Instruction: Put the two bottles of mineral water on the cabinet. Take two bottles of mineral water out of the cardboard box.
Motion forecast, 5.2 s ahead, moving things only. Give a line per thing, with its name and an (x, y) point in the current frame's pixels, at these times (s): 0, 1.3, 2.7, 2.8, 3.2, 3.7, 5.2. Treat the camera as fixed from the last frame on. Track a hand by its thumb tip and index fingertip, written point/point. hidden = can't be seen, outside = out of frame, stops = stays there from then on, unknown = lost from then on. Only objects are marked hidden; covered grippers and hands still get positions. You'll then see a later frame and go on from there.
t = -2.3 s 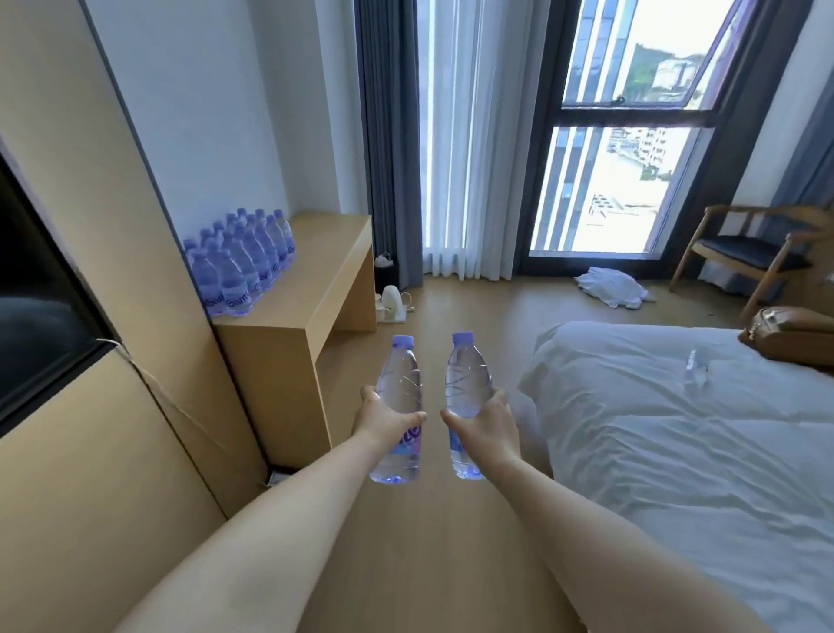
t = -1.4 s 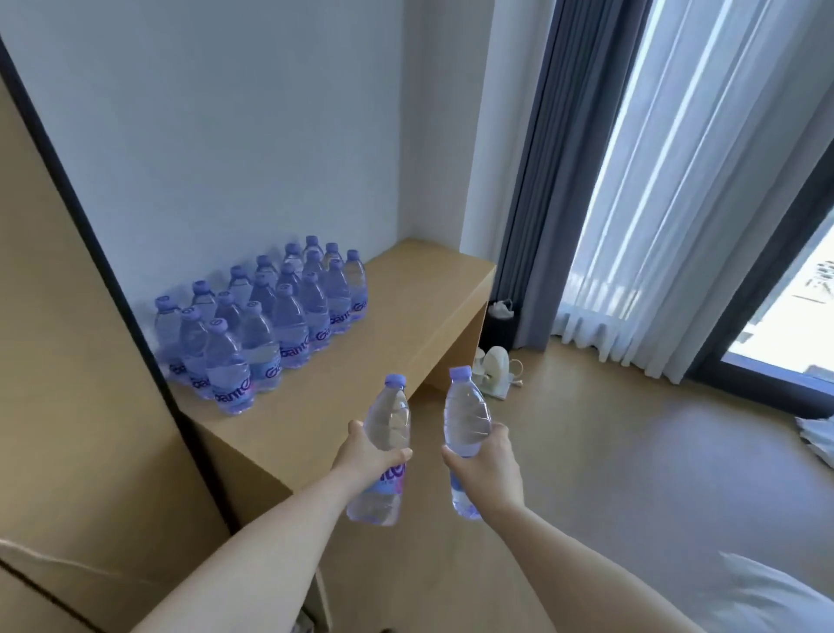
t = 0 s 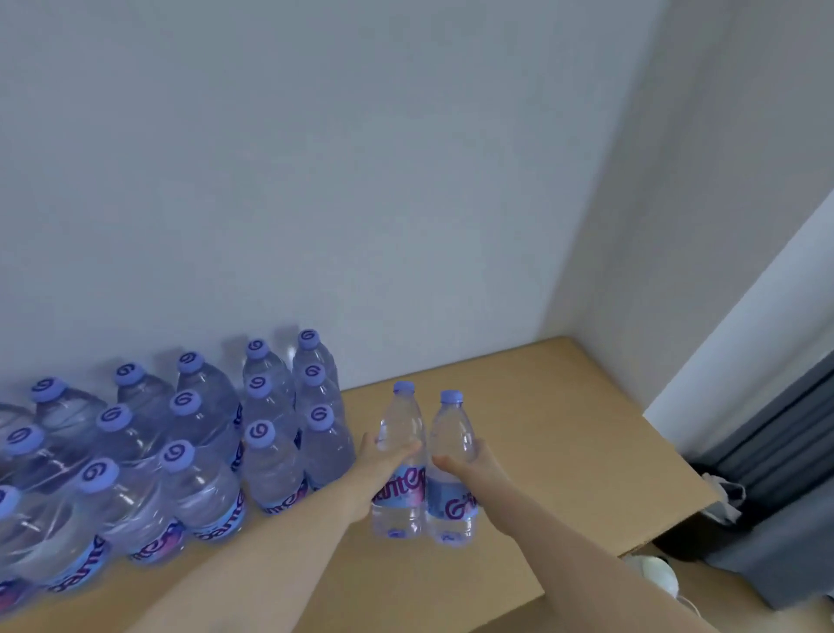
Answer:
clear water bottle with blue and pink label: (400, 461) (367, 357) (362, 360) (363, 359) (366, 364) (366, 364) hidden
clear water bottle with blue and pink label: (451, 467) (404, 364) (404, 354) (404, 355) (405, 356) (405, 356) hidden
left hand: (425, 442)/(394, 437) (370, 361)/(368, 363) (368, 378)/(353, 379) (367, 377)/(362, 382) (377, 405)/(384, 404) (354, 510)/(360, 508) unknown
right hand: (433, 456)/(450, 450) (392, 372)/(408, 356) (390, 362)/(410, 346) (391, 364)/(410, 345) (424, 390)/(427, 396) (390, 476)/(400, 472) unknown

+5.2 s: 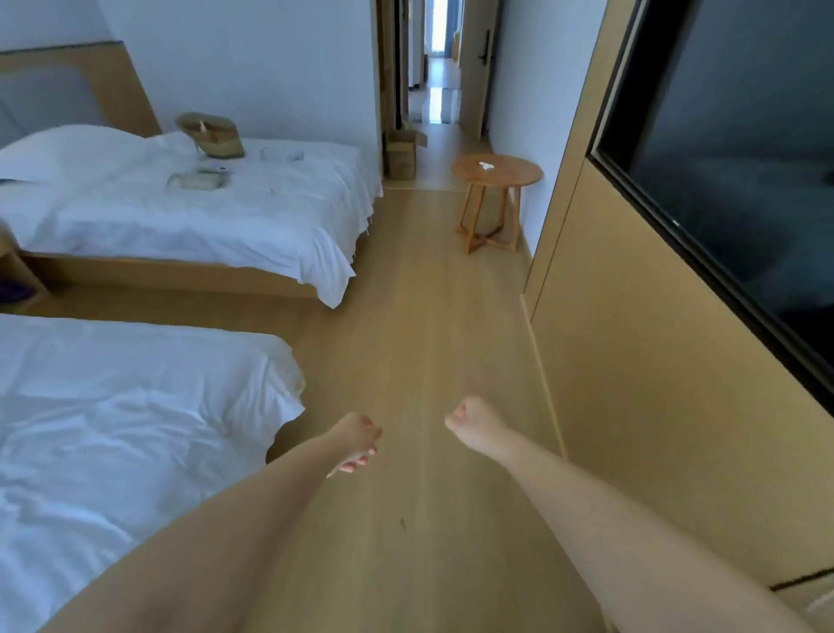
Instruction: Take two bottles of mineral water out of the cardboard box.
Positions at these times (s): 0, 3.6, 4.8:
left hand: (373, 429)/(382, 438) (415, 96)/(415, 101) (402, 86)/(403, 82)
right hand: (448, 420)/(458, 430) (435, 96)/(438, 98) (416, 85)/(419, 83)

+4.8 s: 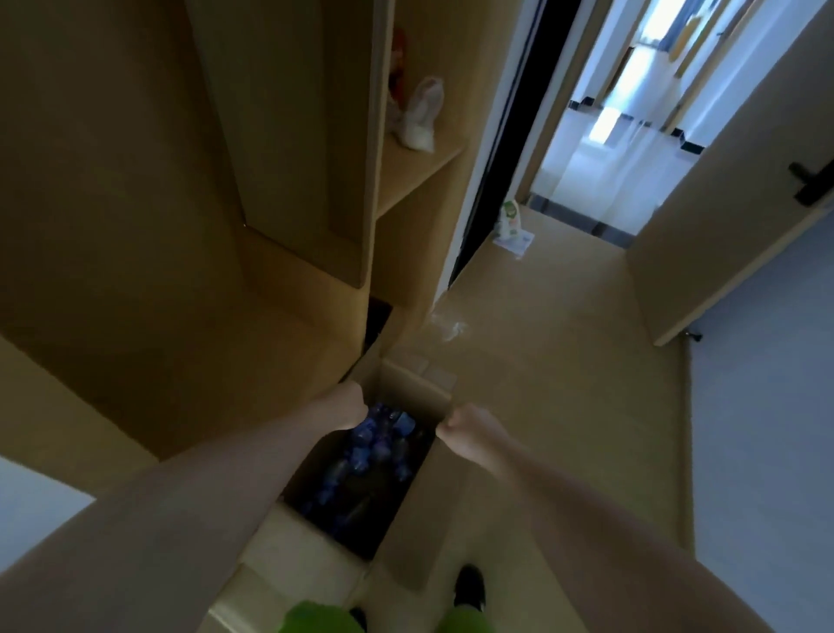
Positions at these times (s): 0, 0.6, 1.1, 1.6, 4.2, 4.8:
clear water bottle with blue and pink label: hidden (367, 423) (367, 423) (367, 423) (359, 517) (353, 514)
clear water bottle with blue and pink label: hidden (384, 423) (384, 423) hidden (383, 438) (374, 456)
left hand: (356, 403)/(354, 410) (356, 428)/(365, 433) (359, 469)/(366, 467) (369, 496)/(374, 489) (362, 486)/(354, 492) (358, 480)/(351, 489)
right hand: (444, 428)/(459, 442) (416, 403)/(428, 402) (382, 430)/(384, 437) (361, 426)/(360, 438) (370, 441)/(377, 449) (370, 453)/(371, 455)

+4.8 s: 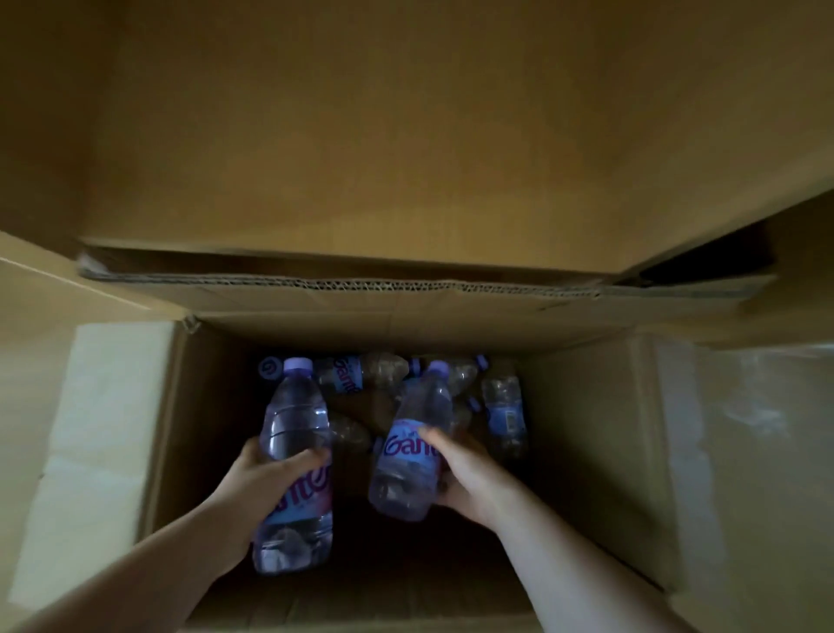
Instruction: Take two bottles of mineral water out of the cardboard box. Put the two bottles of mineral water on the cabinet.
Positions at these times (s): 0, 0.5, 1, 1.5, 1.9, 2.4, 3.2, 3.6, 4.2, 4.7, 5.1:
clear water bottle with blue and pink label: (294, 466) (114, 632) hidden hidden hidden hidden hidden hidden hidden hidden hidden
clear water bottle with blue and pink label: (413, 441) outside hidden hidden hidden hidden hidden hidden hidden hidden hidden
left hand: (329, 459)/(309, 450) outside/(103, 626) unknown
right hand: (411, 434)/(413, 431) outside unknown

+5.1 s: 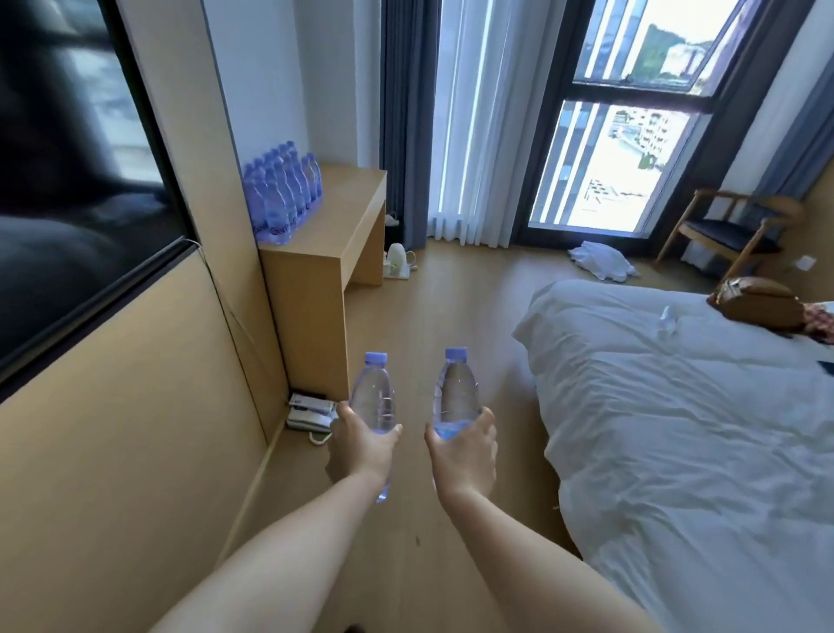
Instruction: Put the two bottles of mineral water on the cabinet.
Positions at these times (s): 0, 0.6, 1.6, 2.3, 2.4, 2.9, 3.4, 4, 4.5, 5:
clear water bottle with blue and pink label: (373, 423) (396, 249) (377, 186) (345, 170) (343, 167) (327, 154) (310, 157) (306, 164) (307, 162) (313, 161)
clear water bottle with blue and pink label: (455, 418) (444, 250) (404, 179) (357, 164) (352, 163) (332, 150) (320, 149) (318, 146) (315, 157) (317, 157)
left hand: (399, 420)/(352, 410) (411, 255)/(383, 249) (383, 190)/(364, 192) (347, 171)/(334, 179) (344, 168)/(328, 176) (329, 165)/(317, 161) (311, 172)/(306, 167) (311, 178)/(300, 181) (311, 175)/(309, 183) (337, 187)/(338, 189)
right hand: (433, 421)/(484, 407) (431, 260)/(460, 261) (395, 192)/(405, 189) (347, 172)/(349, 180) (344, 174)/(345, 177) (327, 162)/(319, 165) (317, 167)/(313, 165) (313, 165)/(310, 162) (318, 177)/(314, 177) (336, 179)/(338, 174)

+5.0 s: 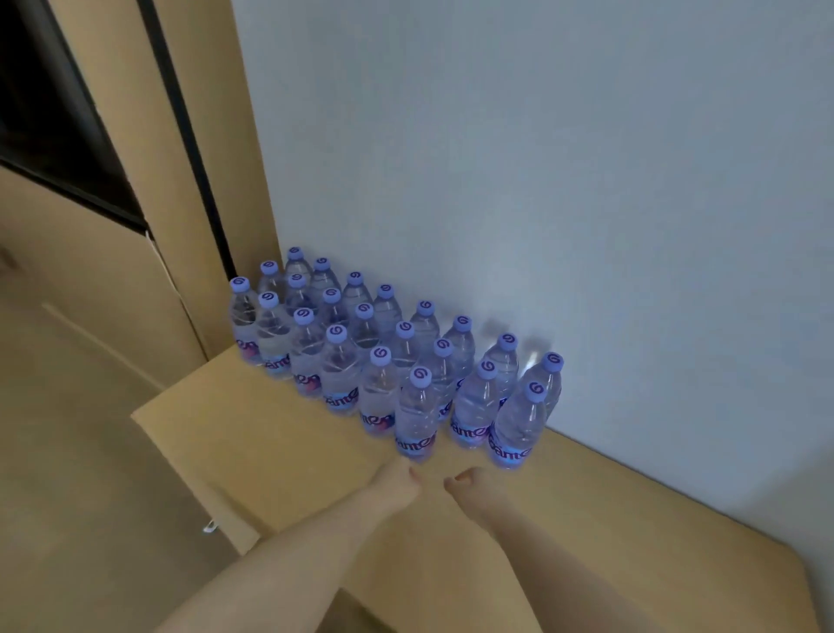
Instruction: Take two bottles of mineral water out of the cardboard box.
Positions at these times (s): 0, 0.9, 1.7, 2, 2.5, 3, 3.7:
left hand: (414, 480)/(418, 490) outside outside outside outside outside outside
right hand: (450, 484)/(462, 491) outside outside outside outside outside outside

